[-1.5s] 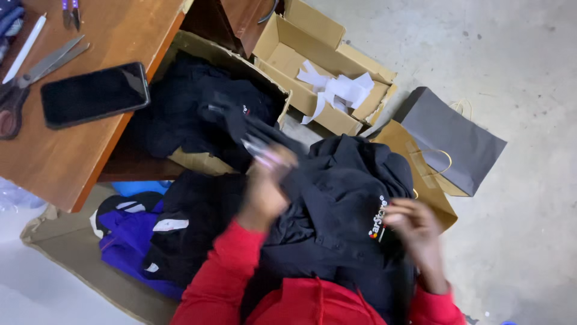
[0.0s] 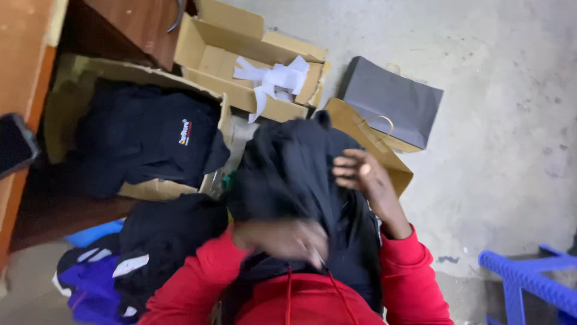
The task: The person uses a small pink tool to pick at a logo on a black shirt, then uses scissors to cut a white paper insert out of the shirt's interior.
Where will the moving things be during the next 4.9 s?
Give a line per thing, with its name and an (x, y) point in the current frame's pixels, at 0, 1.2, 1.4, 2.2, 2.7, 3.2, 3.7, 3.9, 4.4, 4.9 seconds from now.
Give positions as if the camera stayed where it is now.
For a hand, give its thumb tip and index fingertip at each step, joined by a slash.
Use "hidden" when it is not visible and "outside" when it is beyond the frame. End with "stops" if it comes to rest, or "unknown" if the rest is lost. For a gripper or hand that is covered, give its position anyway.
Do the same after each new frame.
pink thread snips: (312, 253) (312, 223) (313, 223) (319, 222) (320, 222) (313, 215) (315, 214) (315, 214) (320, 219) (321, 219)
black polo shirt with logo: (290, 185) (310, 198) stops
left hand: (316, 252)/(324, 255) (317, 242)/(328, 216) (316, 235)/(314, 209) (320, 233)/(321, 218) (321, 234)/(324, 219) (313, 227)/(313, 212) (317, 224)/(318, 211) (318, 224)/(319, 212) (318, 233)/(318, 218) (321, 230)/(323, 217)
right hand: (354, 177)/(346, 163) (337, 220)/(337, 206) (342, 222)/(338, 214) (342, 219)/(344, 206) (340, 221)/(342, 206) (346, 225)/(343, 212) (346, 229)/(340, 216) (344, 226)/(337, 213) (347, 222)/(344, 212) (344, 221)/(341, 215)

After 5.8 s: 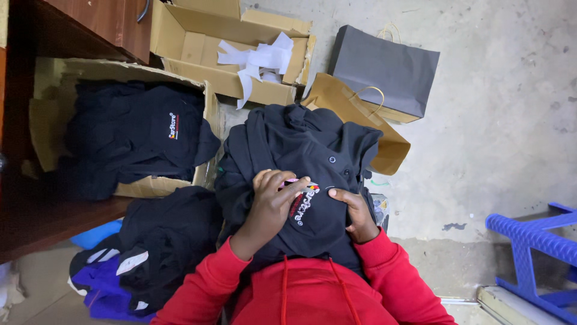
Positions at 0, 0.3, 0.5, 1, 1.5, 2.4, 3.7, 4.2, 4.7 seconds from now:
pink thread snips: (298, 183) (296, 184) (297, 183) (297, 182) (295, 183) (295, 196) (293, 194) (298, 195) (296, 191)
right hand: (331, 202)/(332, 202) (329, 203)/(330, 198) (332, 201)/(330, 192) (308, 182)/(314, 178) (311, 182)/(315, 177) (312, 197)/(317, 177) stops

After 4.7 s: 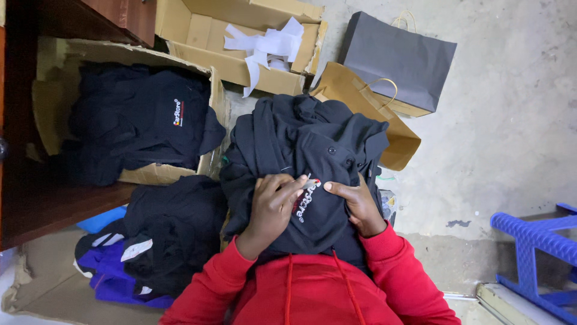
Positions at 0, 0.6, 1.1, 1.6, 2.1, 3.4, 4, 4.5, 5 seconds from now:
right hand: (321, 190)/(327, 172) (322, 190)/(327, 171) (322, 189)/(327, 171) (322, 189)/(326, 171) (324, 190)/(327, 172) (337, 199)/(333, 186) (336, 202)/(334, 184) stops

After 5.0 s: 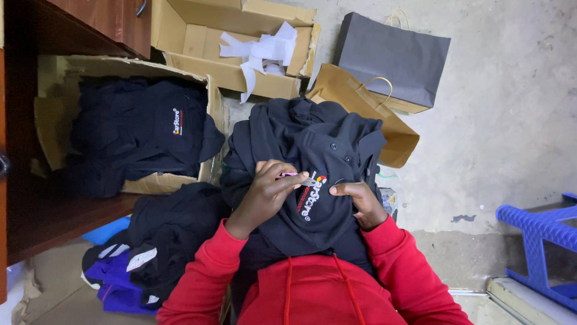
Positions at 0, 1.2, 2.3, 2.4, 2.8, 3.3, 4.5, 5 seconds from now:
pink thread snips: (299, 178) (299, 184) (313, 189) (314, 189) (292, 167) (293, 179) (301, 179) (306, 222)
left hand: (300, 190)/(309, 183) (299, 196)/(307, 183) (308, 186)/(316, 185) (308, 186)/(316, 186) (298, 186)/(294, 165) (299, 194)/(309, 178) (301, 188)/(307, 176) (307, 234)/(317, 214)
right hand: (335, 202)/(332, 183) (327, 197)/(330, 175) (324, 194)/(328, 175) (325, 193)/(329, 174) (324, 190)/(328, 171) (323, 192)/(325, 172) (325, 192)/(327, 173) (349, 187)/(340, 183)

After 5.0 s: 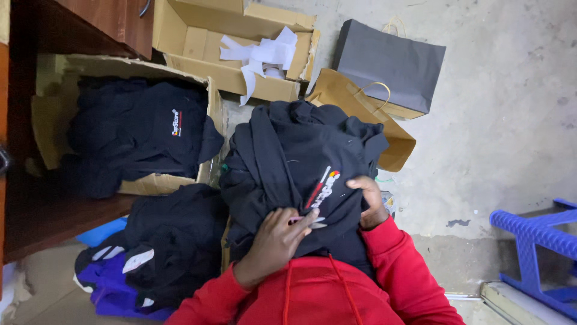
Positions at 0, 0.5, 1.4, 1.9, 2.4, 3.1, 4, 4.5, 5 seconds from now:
pink thread snips: (307, 222) (304, 202) (302, 208) (302, 207) (301, 207) (301, 202) stops
black polo shirt with logo: (303, 178) (299, 189) (305, 186) (302, 185) stops
left hand: (308, 234)/(318, 215) (304, 215)/(305, 187) (303, 220)/(310, 201) (302, 219)/(312, 204) (300, 218)/(310, 206) (303, 211)/(310, 198) stops
right hand: (349, 189)/(340, 185) (344, 222)/(343, 197) (357, 202)/(344, 196) (357, 204)/(344, 195) (359, 201)/(345, 196) (359, 204)/(346, 199) (363, 207)/(346, 195) (365, 205)/(348, 192) (363, 202)/(347, 192)

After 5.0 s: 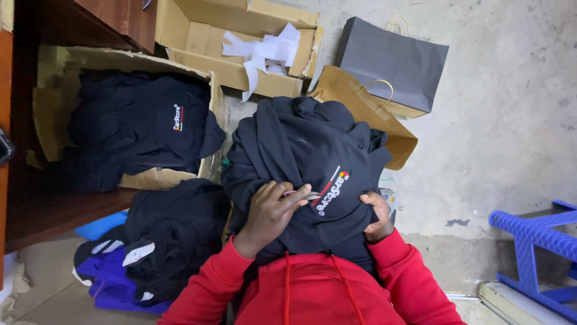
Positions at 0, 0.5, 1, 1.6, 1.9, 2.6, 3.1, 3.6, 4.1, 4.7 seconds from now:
pink thread snips: (305, 195) (305, 194) (200, 135) (149, 131) (235, 191) (274, 195) (292, 177) (259, 180) (263, 161) (304, 182)
black polo shirt with logo: (305, 174) (298, 176) (210, 159) stops
black polo shirt with logo: (145, 124) (145, 124) (112, 126) (128, 113) (205, 149) (312, 180) (312, 170) (306, 168) stops
left hand: (307, 206)/(311, 192) (307, 203)/(310, 193) (208, 138)/(201, 139) (165, 128)/(167, 136) (252, 204)/(260, 197) (292, 203)/(285, 171) (302, 179)/(285, 155) (276, 175)/(281, 174) (264, 155)/(267, 135) (311, 196)/(313, 176)
right hand: (364, 200)/(347, 189) (369, 197)/(354, 187) (409, 208)/(418, 196) (379, 169)/(373, 170) (314, 164)/(292, 172) (331, 189)/(331, 191) (340, 161)/(324, 162) (336, 159)/(339, 164) (336, 155)/(338, 172) (337, 157)/(341, 172)

